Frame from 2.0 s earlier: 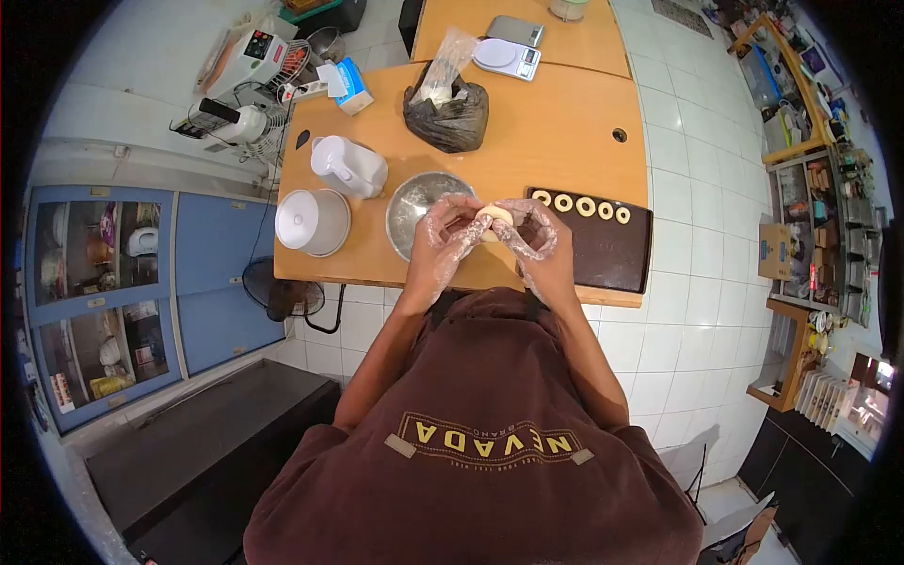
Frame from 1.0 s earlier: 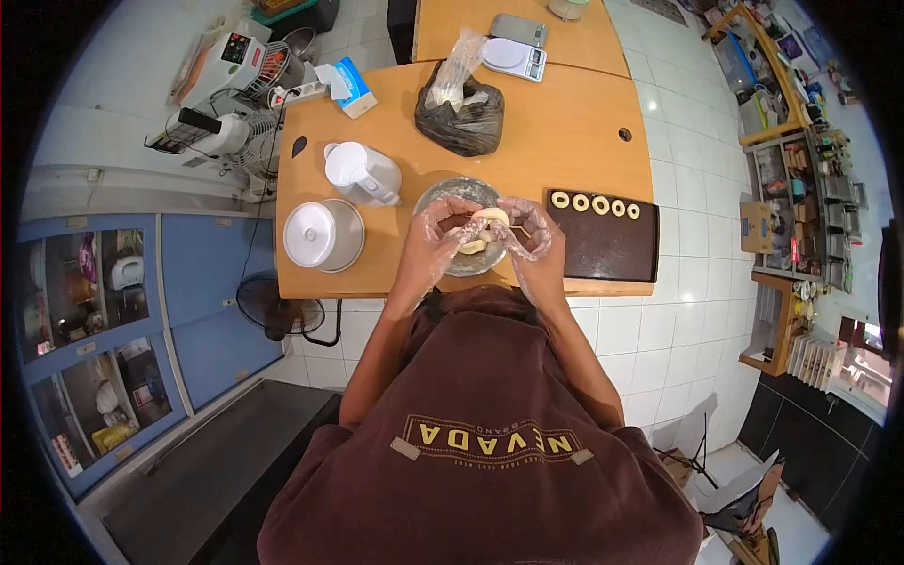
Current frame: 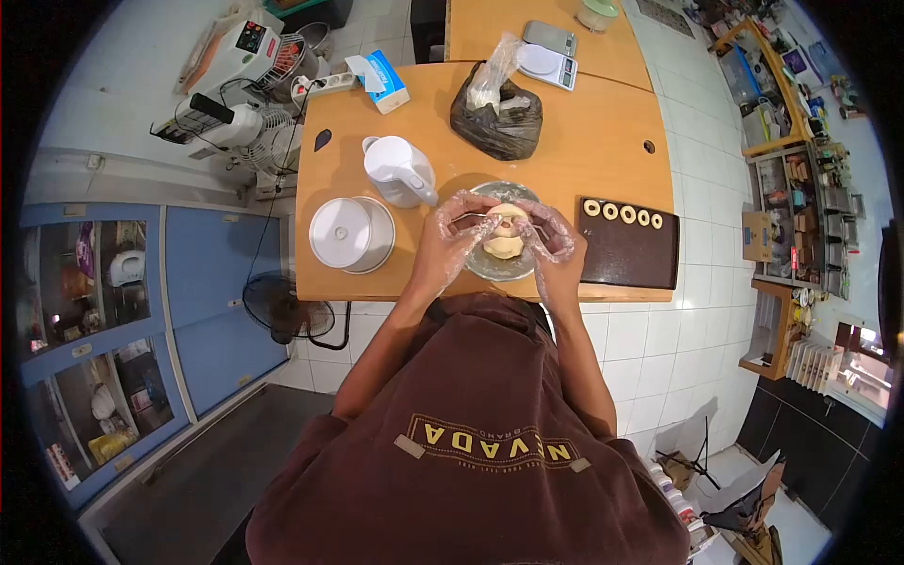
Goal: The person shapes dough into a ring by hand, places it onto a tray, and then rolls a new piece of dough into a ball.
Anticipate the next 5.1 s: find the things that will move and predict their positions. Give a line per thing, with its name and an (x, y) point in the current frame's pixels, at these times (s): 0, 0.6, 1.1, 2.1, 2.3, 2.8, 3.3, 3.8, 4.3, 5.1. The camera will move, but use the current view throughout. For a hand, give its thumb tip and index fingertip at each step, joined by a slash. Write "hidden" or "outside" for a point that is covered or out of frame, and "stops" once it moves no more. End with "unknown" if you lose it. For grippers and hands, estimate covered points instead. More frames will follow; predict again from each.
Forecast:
dough ring: (507, 218) (518, 222) (500, 225) (496, 230) (502, 233) (498, 235) (500, 230) (498, 225) (499, 230) (540, 245)
left hand: (495, 223)/(495, 206) (504, 228)/(504, 207) (496, 231)/(497, 210) (492, 239)/(495, 214) (493, 245)/(494, 219) (489, 246)/(493, 225) (492, 239)/(497, 220) (480, 226)/(486, 214) (481, 230)/(488, 213) (529, 246)/(533, 228)
right hand: (516, 226)/(518, 206) (520, 228)/(526, 205) (506, 232)/(510, 209) (502, 242)/(507, 216) (511, 239)/(519, 214) (508, 243)/(518, 211) (508, 236)/(514, 211) (513, 231)/(518, 207) (509, 238)/(516, 211) (547, 254)/(553, 223)

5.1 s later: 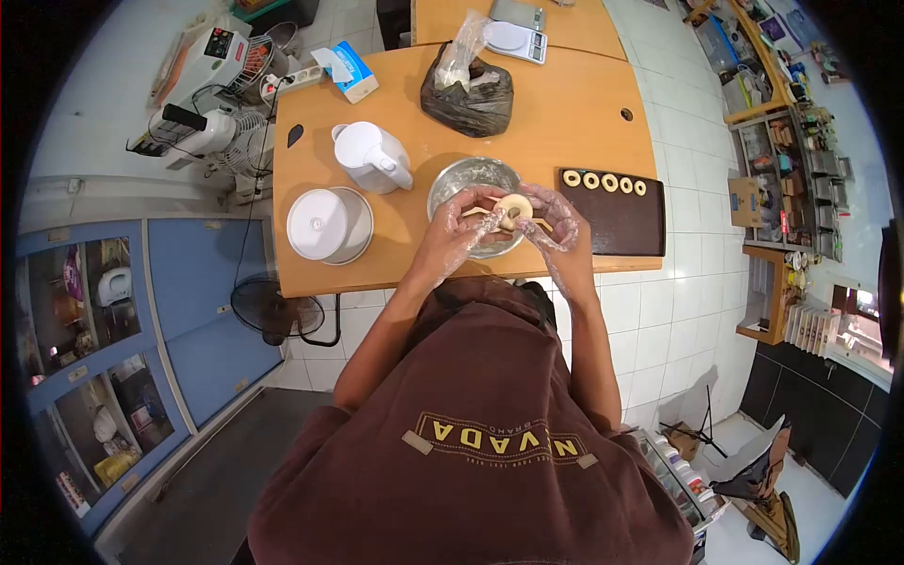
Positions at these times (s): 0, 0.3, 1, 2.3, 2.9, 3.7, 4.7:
dough ring: (513, 212) (583, 220) (661, 262) (562, 201) (552, 185) (562, 192) (566, 202)
left hand: (500, 214)/(504, 196) (572, 219)/(574, 207) (650, 258)/(649, 251) (559, 210)/(560, 187) (543, 194)/(546, 172) (552, 204)/(551, 182) (559, 197)/(558, 189)
right hand: (520, 220)/(525, 189) (597, 228)/(602, 202) (673, 263)/(672, 241) (572, 211)/(574, 186) (558, 194)/(564, 168) (567, 203)/(573, 172) (591, 198)/(575, 178)

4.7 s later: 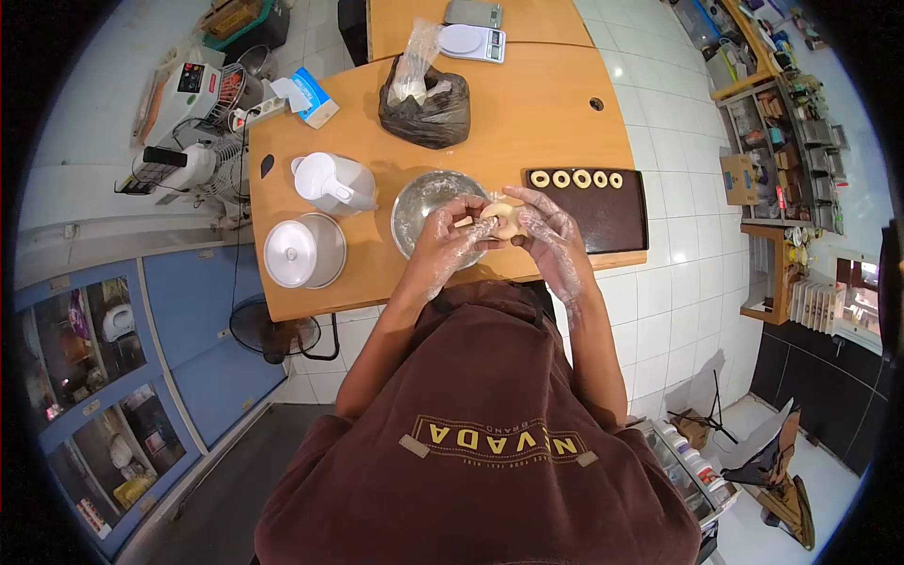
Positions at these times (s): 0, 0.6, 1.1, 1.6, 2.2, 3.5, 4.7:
dough ring: (500, 220) (501, 214) (503, 213) (504, 214) (502, 215) (518, 202) (635, 200)
left hand: (492, 217)/(494, 207) (484, 213)/(488, 205) (487, 211)/(489, 200) (489, 215)/(494, 204) (481, 214)/(490, 195) (492, 201)/(500, 183) (623, 204)/(619, 192)
right hand: (523, 215)/(509, 193) (522, 218)/(508, 188) (521, 221)/(511, 184) (523, 215)/(510, 184) (519, 213)/(513, 190) (536, 204)/(524, 178) (645, 206)/(643, 191)

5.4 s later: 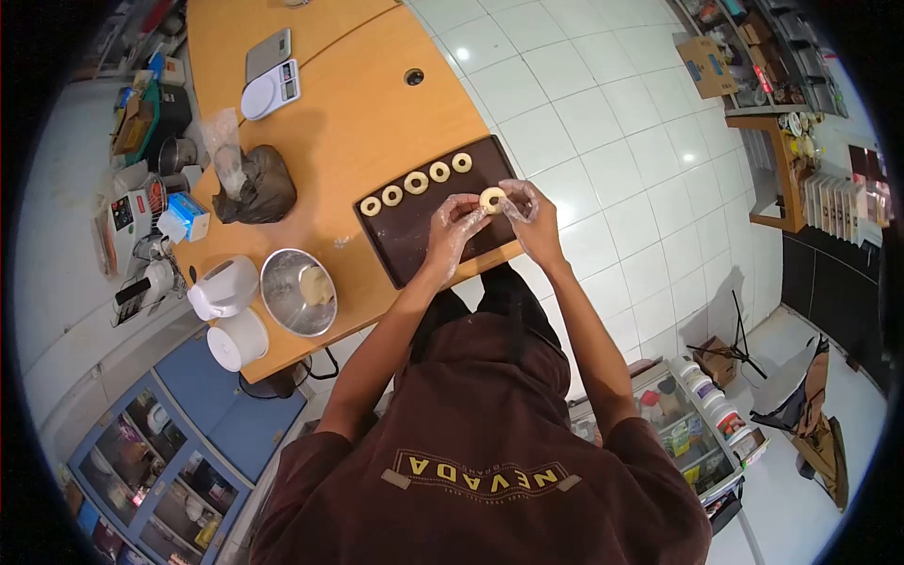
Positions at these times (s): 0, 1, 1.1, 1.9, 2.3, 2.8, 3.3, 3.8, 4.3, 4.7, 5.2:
dough ring: (493, 201) (480, 156) stops
left hand: (479, 208)/(480, 199) (474, 168)/(479, 165) (475, 169)/(480, 166) (486, 172)/(480, 168) (487, 167)/(483, 164) (484, 195)/(487, 194) (396, 281)/(402, 274) (302, 314)/(311, 306) (299, 312)/(286, 294) (331, 287)/(302, 262) (332, 289)/(308, 265)
right hand: (502, 202)/(503, 186) (490, 163)/(477, 146) (491, 162)/(479, 145) (502, 180)/(497, 157) (503, 178)/(498, 153) (507, 192)/(503, 168) (477, 241)/(467, 222) (357, 289)/(346, 277) (312, 296)/(301, 277) (311, 280)/(305, 259) (315, 283)/(311, 267)

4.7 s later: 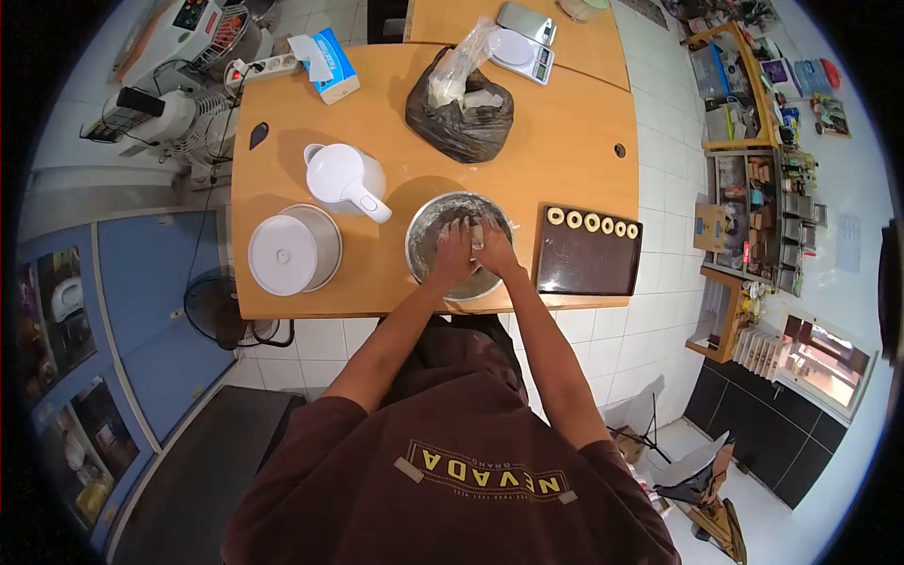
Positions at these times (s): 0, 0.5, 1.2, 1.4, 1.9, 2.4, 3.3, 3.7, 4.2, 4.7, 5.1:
small dough ball: hidden hidden hidden hidden hidden (487, 250) (512, 249) (487, 258) (465, 270) hidden hidden
left hand: (477, 259)/(467, 217) (472, 261)/(465, 224) (473, 257)/(473, 227) (473, 257)/(472, 227) (469, 257)/(470, 228) (472, 256)/(472, 228) (475, 255)/(470, 224) (462, 231)/(460, 209) (434, 213)/(500, 202) (521, 251)/(568, 217) (604, 293)/(615, 248)
right hand: (472, 241)/(476, 218) (476, 247)/(478, 229) (478, 250)/(481, 240) (478, 252)/(484, 243) (475, 251)/(483, 232) (482, 255)/(485, 243) (512, 249)/(512, 239) (489, 263)/(495, 248) (471, 283)/(469, 263) (548, 313)/(571, 238) (641, 317)/(651, 252)

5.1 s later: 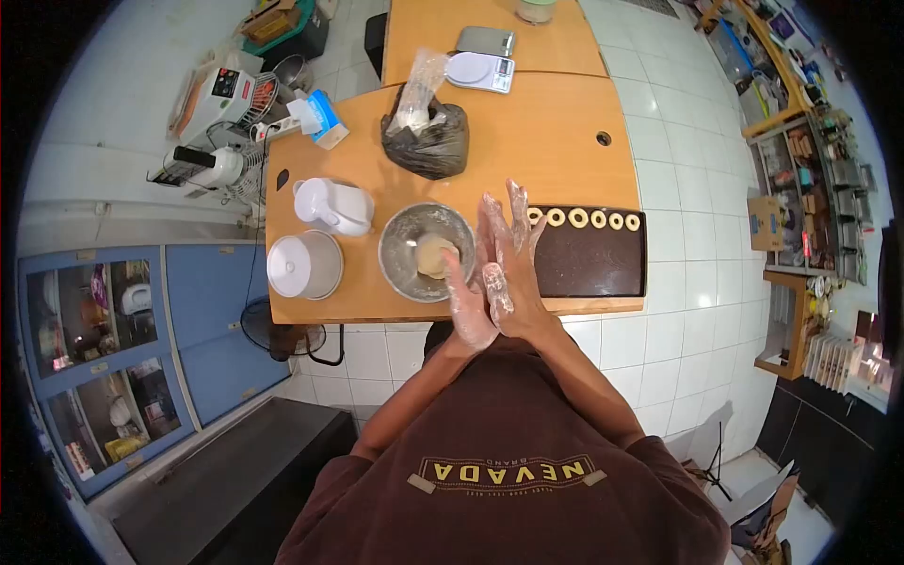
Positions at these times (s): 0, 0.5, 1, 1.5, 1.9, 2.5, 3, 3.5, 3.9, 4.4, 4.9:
small dough ball: hidden hidden hidden hidden hidden hidden (285, 280) (278, 283) (272, 285) (264, 297) (257, 310)
left hand: (434, 247)/(487, 210) (545, 271)/(549, 199) (504, 234)/(510, 154) (386, 290)/(397, 192) (229, 302)/(276, 186) unknown
right hand: (480, 268)/(493, 197) (627, 253)/(590, 190) (572, 264)/(555, 197) (407, 269)/(420, 182) (295, 242)/(306, 168) (259, 255)/(298, 178) (257, 274)/(283, 190) (237, 284)/(258, 184) (267, 297)/(295, 201) (259, 332)/(276, 227) (248, 311)/(269, 212)

